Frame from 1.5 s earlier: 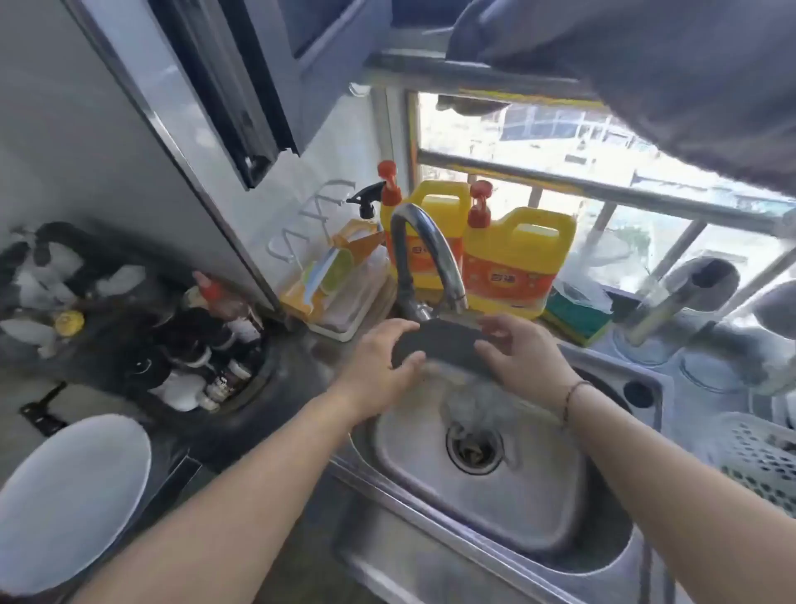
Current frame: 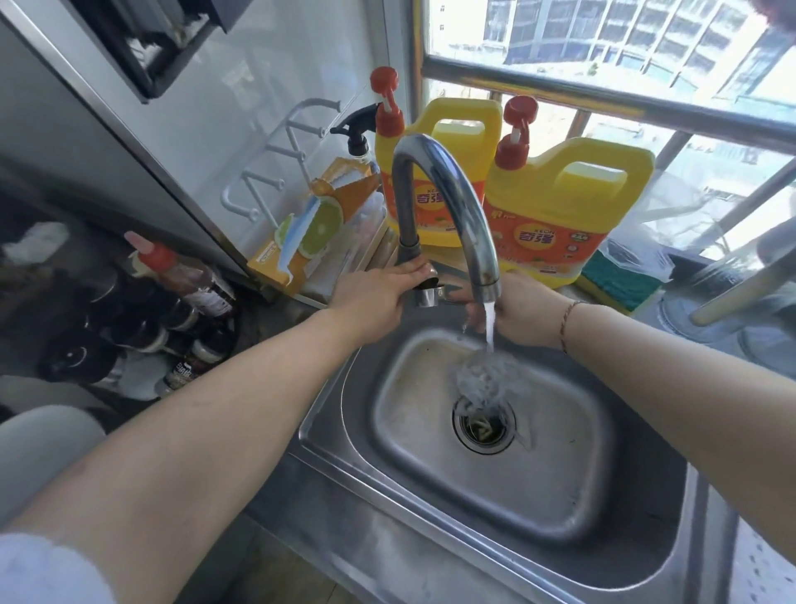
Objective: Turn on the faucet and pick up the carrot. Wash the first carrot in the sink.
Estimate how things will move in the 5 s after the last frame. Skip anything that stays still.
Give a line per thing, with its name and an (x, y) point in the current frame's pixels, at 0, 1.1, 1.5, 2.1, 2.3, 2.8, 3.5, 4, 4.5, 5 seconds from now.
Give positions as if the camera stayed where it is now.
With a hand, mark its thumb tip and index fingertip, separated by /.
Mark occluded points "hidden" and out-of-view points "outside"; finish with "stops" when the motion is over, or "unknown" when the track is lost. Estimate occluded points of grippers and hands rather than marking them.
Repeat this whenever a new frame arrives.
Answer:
orange carrot: hidden hidden outside outside outside outside (434, 433) (509, 406) (485, 415) (506, 411)
left hand: (399, 288)/(438, 253) (444, 376)/(442, 329) (304, 479)/(302, 439) outside outside outside (373, 373)/(378, 386) (500, 376)/(495, 367) (448, 349)/(477, 373) (524, 396)/(507, 365)
right hand: (478, 308)/(468, 312) (548, 342)/(541, 344) (305, 520)/(304, 542) outside outside outside (444, 487)/(451, 472) (516, 434)/(535, 431) (503, 428)/(509, 450) (517, 424)/(516, 447)

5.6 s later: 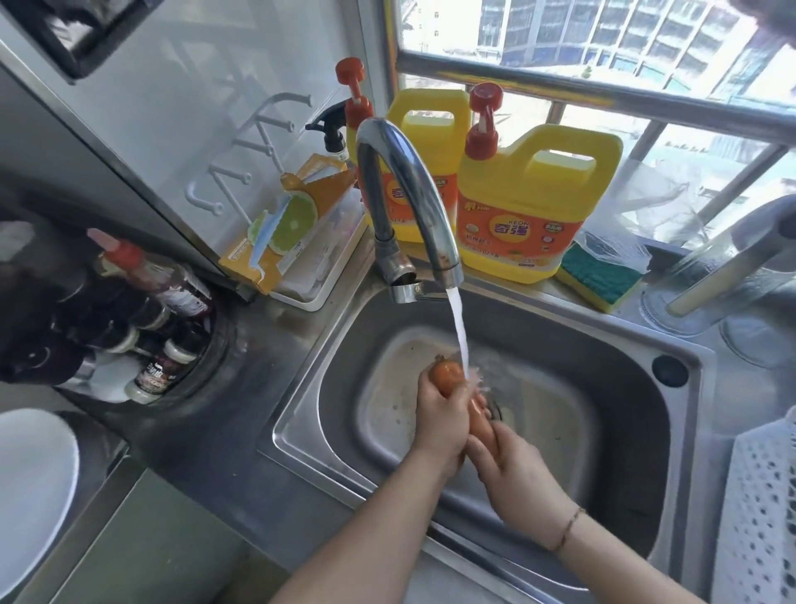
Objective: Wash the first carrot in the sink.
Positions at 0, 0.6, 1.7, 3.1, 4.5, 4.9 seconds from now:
orange carrot: (473, 412) (475, 404) (473, 430) (481, 431) (480, 435) (489, 433)
left hand: (471, 377)/(461, 371) (459, 365)/(458, 357) (474, 403)/(465, 404) (446, 362)/(470, 372) (462, 372)/(474, 383) (438, 377)/(463, 385)
right hand: (465, 436)/(477, 449) (467, 428)/(476, 438) (469, 453)/(490, 451) (470, 479)/(482, 469) (480, 515)/(490, 495) (519, 466)/(510, 452)

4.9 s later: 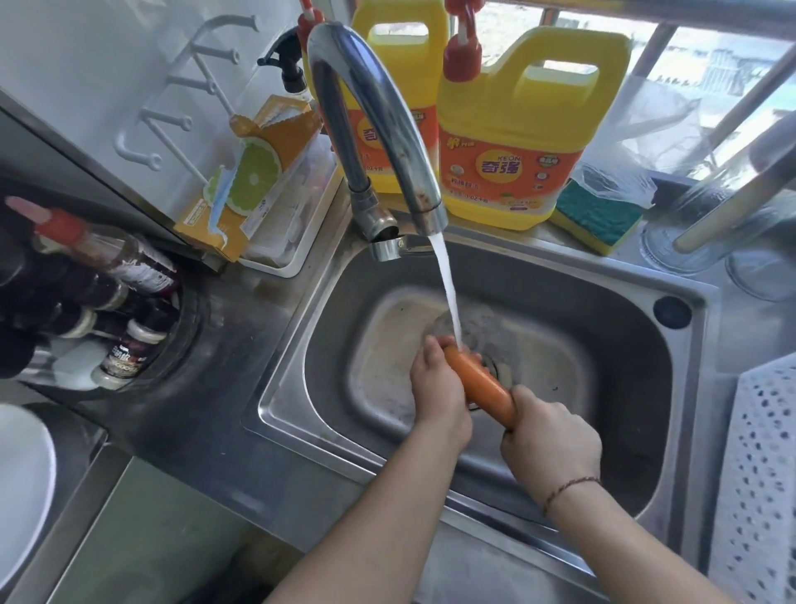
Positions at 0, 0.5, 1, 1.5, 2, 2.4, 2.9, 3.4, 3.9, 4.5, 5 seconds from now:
orange carrot: (486, 391) (479, 379) (458, 356) (460, 353) (460, 350) (464, 355) (453, 357) (457, 363) (459, 373) (463, 374) (472, 384)
left hand: (430, 337)/(457, 343) (484, 329)/(468, 328) (457, 331)/(451, 317) (466, 338)/(471, 338) (463, 346)/(469, 336) (469, 369)/(473, 341) (425, 303)/(459, 344) (427, 314)/(468, 345) (431, 317)/(467, 355) (442, 320)/(471, 354) (452, 323)/(444, 305)
right hand: (518, 422)/(509, 408) (481, 443)/(498, 422) (459, 396)/(452, 384) (465, 399)/(457, 390) (456, 403)/(463, 388) (457, 407)/(477, 393) (440, 379)/(454, 414) (452, 391)/(462, 428) (450, 395)/(464, 434) (464, 387)/(455, 428) (482, 390)/(460, 430)

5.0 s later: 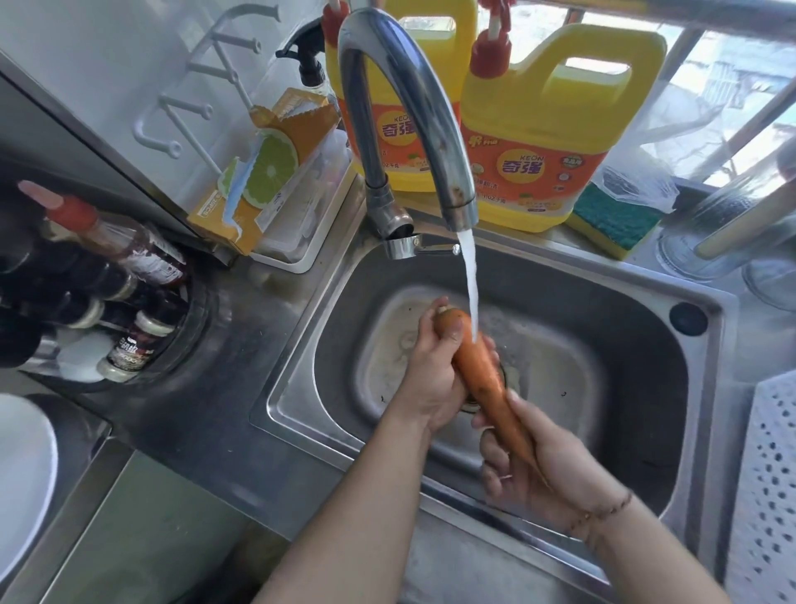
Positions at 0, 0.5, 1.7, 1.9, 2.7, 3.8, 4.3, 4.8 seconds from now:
orange carrot: (486, 386) (469, 388) (483, 384) (476, 387) (460, 345) (465, 361) (459, 344) (454, 330)
left hand: (466, 324)/(457, 306) (437, 313)/(457, 333) (464, 327)/(471, 330) (451, 312)/(457, 335) (432, 291)/(428, 305) (456, 308)/(447, 319) (436, 292)/(432, 304) (421, 279)/(451, 302)
right hand: (497, 392)/(473, 433) (458, 410)/(477, 417) (475, 412)/(494, 411) (473, 413)/(488, 414) (465, 361)/(467, 370) (474, 350)/(471, 382) (469, 325)/(468, 371) (472, 350)/(467, 360)

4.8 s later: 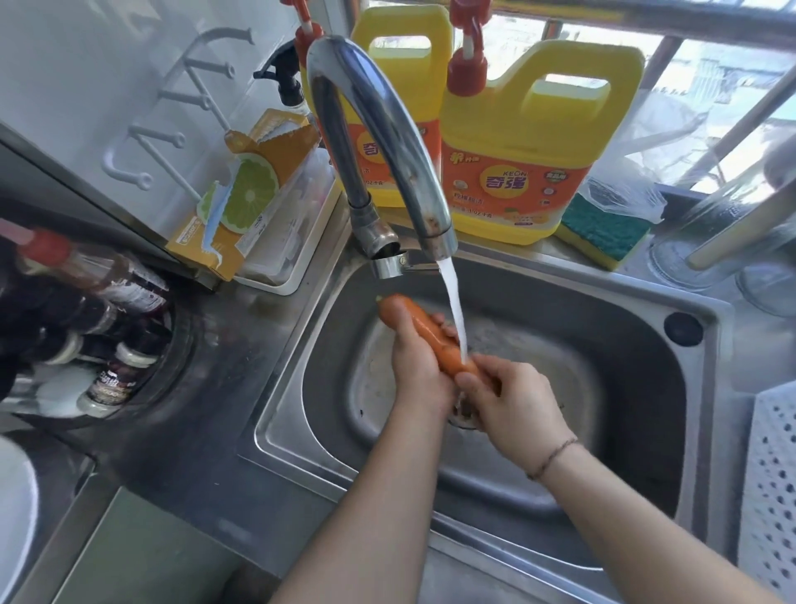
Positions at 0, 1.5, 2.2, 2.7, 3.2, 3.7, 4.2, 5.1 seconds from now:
orange carrot: (444, 350) (457, 360) (462, 359) (466, 366) (447, 368) (447, 346) (449, 338) (436, 352)
left hand: (409, 297)/(440, 320) (451, 353)/(467, 354) (470, 367)/(478, 358) (487, 360)/(479, 341) (386, 326)/(449, 338) (386, 311)/(451, 321) (404, 314)/(464, 332) (375, 333)/(429, 329)
right hand: (463, 371)/(458, 381) (472, 396)/(465, 382) (481, 396)/(477, 373) (484, 398)/(491, 370) (452, 404)/(454, 365) (458, 361)/(446, 374) (459, 352)/(471, 398) (474, 350)/(482, 376)

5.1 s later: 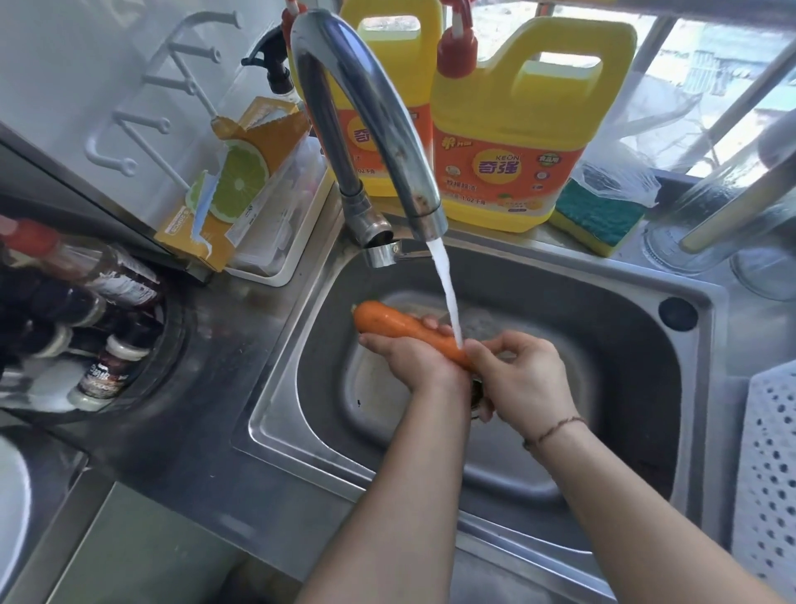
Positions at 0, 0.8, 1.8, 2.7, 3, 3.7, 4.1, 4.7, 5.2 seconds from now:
orange carrot: (430, 340) (442, 337) (460, 367) (467, 358) (452, 357) (442, 354) (463, 391) (452, 380) (469, 391)
left hand: (369, 323)/(423, 318) (369, 294)/(369, 297) (402, 316)/(462, 328) (398, 308)/(425, 312) (407, 338)/(415, 316) (426, 314)/(434, 310) (418, 311)/(439, 312) (424, 289)/(438, 287) (436, 298)/(446, 294)
right hand: (468, 338)/(477, 364) (480, 360)/(490, 332) (474, 420)/(477, 385) (512, 359)/(501, 388) (467, 383)/(483, 394) (440, 324)/(451, 381) (445, 325)/(431, 383) (438, 374)/(438, 357) (445, 344)/(435, 370)

